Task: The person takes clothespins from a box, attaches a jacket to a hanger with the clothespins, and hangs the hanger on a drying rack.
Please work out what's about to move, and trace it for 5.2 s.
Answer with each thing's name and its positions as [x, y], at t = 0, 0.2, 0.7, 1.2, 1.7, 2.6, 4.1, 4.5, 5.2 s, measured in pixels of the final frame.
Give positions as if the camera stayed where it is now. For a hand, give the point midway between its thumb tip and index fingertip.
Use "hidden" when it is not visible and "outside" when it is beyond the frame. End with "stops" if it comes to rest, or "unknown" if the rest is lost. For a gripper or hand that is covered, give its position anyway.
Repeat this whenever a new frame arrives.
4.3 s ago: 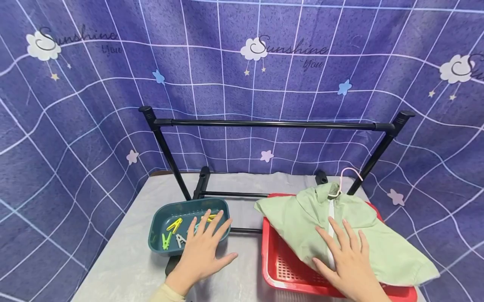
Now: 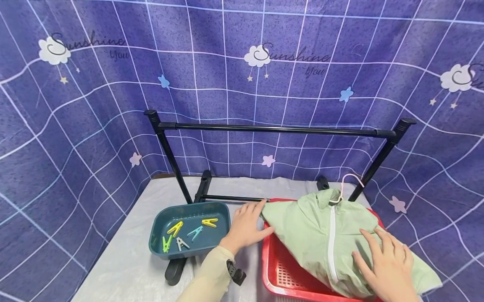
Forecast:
right hand: [352, 241] [354, 241] [365, 243] [379, 244] [385, 246] [385, 246] [395, 246] [396, 246] [401, 242]

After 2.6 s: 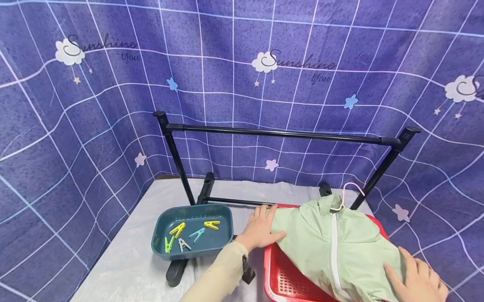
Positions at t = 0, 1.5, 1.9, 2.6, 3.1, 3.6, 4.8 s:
right hand: [389, 253] [398, 253] [399, 253] [405, 249] [409, 248] [413, 247] [412, 245]

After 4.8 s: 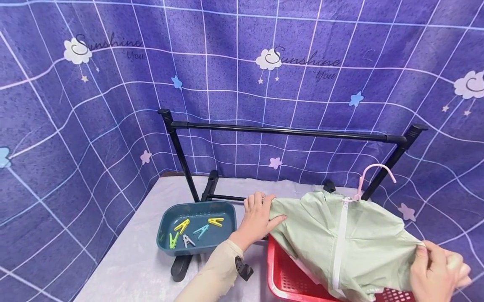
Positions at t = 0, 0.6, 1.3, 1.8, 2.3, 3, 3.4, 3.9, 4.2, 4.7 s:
light green jacket on a pink hanger: [345, 239] [343, 238] [341, 237] [338, 237] [335, 236] stops
left hand: [275, 208] [272, 206] [270, 205] [266, 204] [262, 203] [261, 205] [260, 204] [258, 204] [255, 204] [250, 204]
right hand: [418, 245] [415, 243] [418, 244] [416, 241] [413, 237] [411, 235] stops

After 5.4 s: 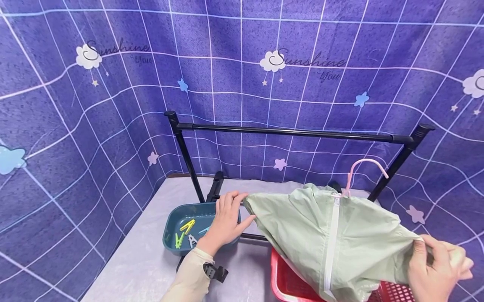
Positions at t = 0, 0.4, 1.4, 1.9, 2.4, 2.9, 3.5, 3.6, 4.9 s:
left hand: [246, 206] [238, 206] [221, 208] [211, 208] [201, 209] [196, 212] [190, 213] [190, 213] [183, 218]

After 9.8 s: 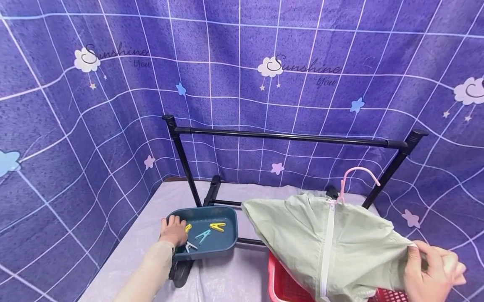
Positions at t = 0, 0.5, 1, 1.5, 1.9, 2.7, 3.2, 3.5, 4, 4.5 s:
yellow clothespin: [188, 227] [188, 228] [188, 227] [188, 226] [189, 226] [189, 222] [188, 220] [190, 219] [192, 217] [197, 216]
left hand: [180, 229] [179, 228] [179, 228] [179, 227] [179, 226] [179, 223] [179, 223] [180, 221] [183, 220] [188, 219]

